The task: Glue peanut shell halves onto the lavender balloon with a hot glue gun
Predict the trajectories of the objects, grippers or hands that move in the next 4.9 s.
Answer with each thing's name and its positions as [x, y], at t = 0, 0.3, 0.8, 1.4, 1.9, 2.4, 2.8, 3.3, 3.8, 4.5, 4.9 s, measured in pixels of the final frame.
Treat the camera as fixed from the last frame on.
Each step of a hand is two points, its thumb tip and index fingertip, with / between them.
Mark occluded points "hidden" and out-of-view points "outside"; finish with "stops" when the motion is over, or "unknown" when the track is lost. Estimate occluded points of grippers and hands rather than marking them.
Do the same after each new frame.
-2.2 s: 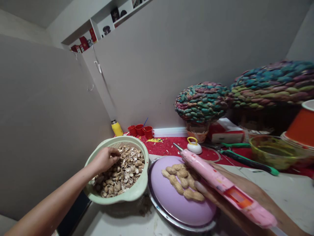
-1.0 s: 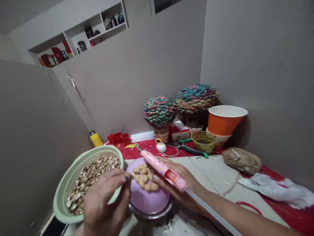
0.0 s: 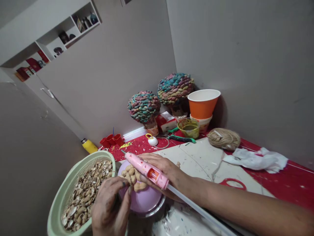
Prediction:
pink hot glue gun: [147, 170] [146, 171] [146, 172] [146, 169] [151, 159] [174, 191] outside outside [223, 234] [205, 230] [203, 228]
lavender balloon with glued shells: [140, 186] [140, 186] [140, 186] [139, 186] [140, 183] [134, 180] stops
peanut shell half: [129, 186] [128, 183] [128, 181] [125, 182] [125, 212] outside outside outside outside [173, 235] [174, 234]
left hand: [124, 190]/[127, 184] [125, 188]/[127, 184] [126, 186]/[126, 176] [122, 187]/[120, 179] unknown
right hand: [140, 182]/[137, 175] [140, 182]/[135, 174] [139, 183]/[134, 174] [140, 181]/[136, 173] [141, 169]/[146, 170] unknown

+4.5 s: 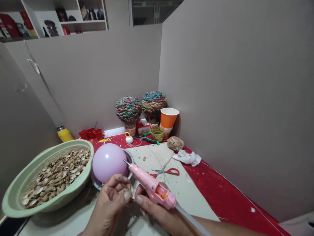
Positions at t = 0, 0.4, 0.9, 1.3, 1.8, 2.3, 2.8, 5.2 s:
pink hot glue gun: [152, 186] [151, 186] [150, 185] [151, 182] [151, 181] [149, 184] [153, 175] [149, 193]
peanut shell half: [132, 191] [133, 192] [133, 191] [132, 190] [134, 193] [133, 196] [133, 191] [121, 173]
left hand: [131, 192]/[127, 183] [131, 193]/[126, 184] [130, 192]/[126, 182] [133, 193]/[129, 186] [134, 197]/[127, 187] [133, 202]/[126, 193] [134, 193]/[128, 186] [123, 175]/[116, 171]
right hand: [135, 197]/[138, 204] [135, 196]/[139, 202] [136, 195]/[139, 202] [136, 194]/[137, 199] [136, 194]/[136, 197] [135, 191]/[136, 196] [139, 183]/[140, 188] [151, 203]/[156, 202]

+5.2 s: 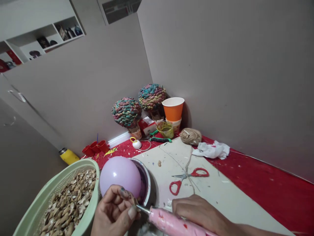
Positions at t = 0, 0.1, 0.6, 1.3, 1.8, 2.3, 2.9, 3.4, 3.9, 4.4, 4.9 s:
pink hot glue gun: [181, 227] [180, 227] [180, 228] [182, 226] [182, 227] [179, 228] [180, 228] [179, 230] [179, 232] [179, 234] [178, 230]
left hand: [137, 207]/[127, 199] [138, 207]/[127, 199] [141, 209]/[128, 200] [138, 208]/[126, 197] [136, 207]/[125, 197] [133, 205]/[122, 196] [133, 202]/[120, 194] [132, 201]/[120, 194] [137, 205]/[123, 196] [136, 204]/[121, 195] [133, 201]/[118, 194]
right hand: outside outside outside/[194, 232] outside/[193, 230] outside/[196, 234] outside/[192, 233] outside/[192, 234] outside outside outside outside/[185, 235]

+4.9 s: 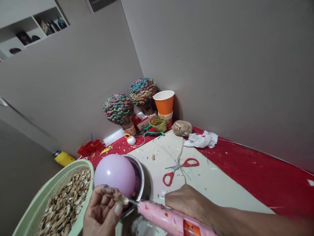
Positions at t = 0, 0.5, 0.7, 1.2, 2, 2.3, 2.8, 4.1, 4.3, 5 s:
pink hot glue gun: [171, 219] [162, 172] [164, 173] [170, 179] stops
lavender balloon with glued shells: [115, 176] [115, 176] [115, 176] [119, 181] [124, 166] [125, 173] [121, 173] [120, 175] [121, 174] [131, 181]
peanut shell half: [123, 199] [69, 221] outside hidden [39, 218] [77, 203] [93, 193] [100, 190] [103, 192] [112, 205]
left hand: [124, 199]/[111, 193] [56, 233]/[45, 213] outside unknown
right hand: [158, 231]/[177, 224] [163, 181]/[171, 178] [170, 181]/[173, 173] [120, 213]/[91, 179] [111, 170]/[104, 151] [112, 169]/[106, 155] [112, 167]/[109, 150] [112, 168]/[110, 151] [111, 166]/[109, 151] [118, 172]/[114, 158]

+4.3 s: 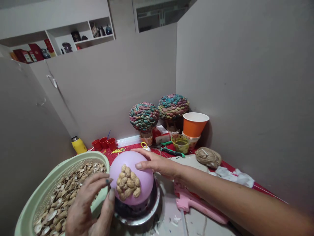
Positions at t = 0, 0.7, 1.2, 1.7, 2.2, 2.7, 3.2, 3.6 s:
lavender balloon with glued shells: [132, 177] [138, 189] [140, 190] stops
peanut shell half: [120, 189] [128, 205] [132, 204] [134, 204] [134, 204] hidden hidden hidden
left hand: [109, 193]/[110, 180] [134, 204]/[122, 167] [148, 202]/[127, 168] [148, 203]/[128, 170] [148, 203]/[129, 168] [133, 199]/[128, 173] [133, 197]/[128, 172] [133, 195]/[128, 171]
right hand: [136, 167]/[130, 152] [139, 175]/[134, 160] [135, 195]/[138, 201] [138, 194]/[139, 201] [136, 193]/[139, 200] [142, 180]/[131, 173] [142, 192]/[131, 157] [141, 190]/[130, 158]

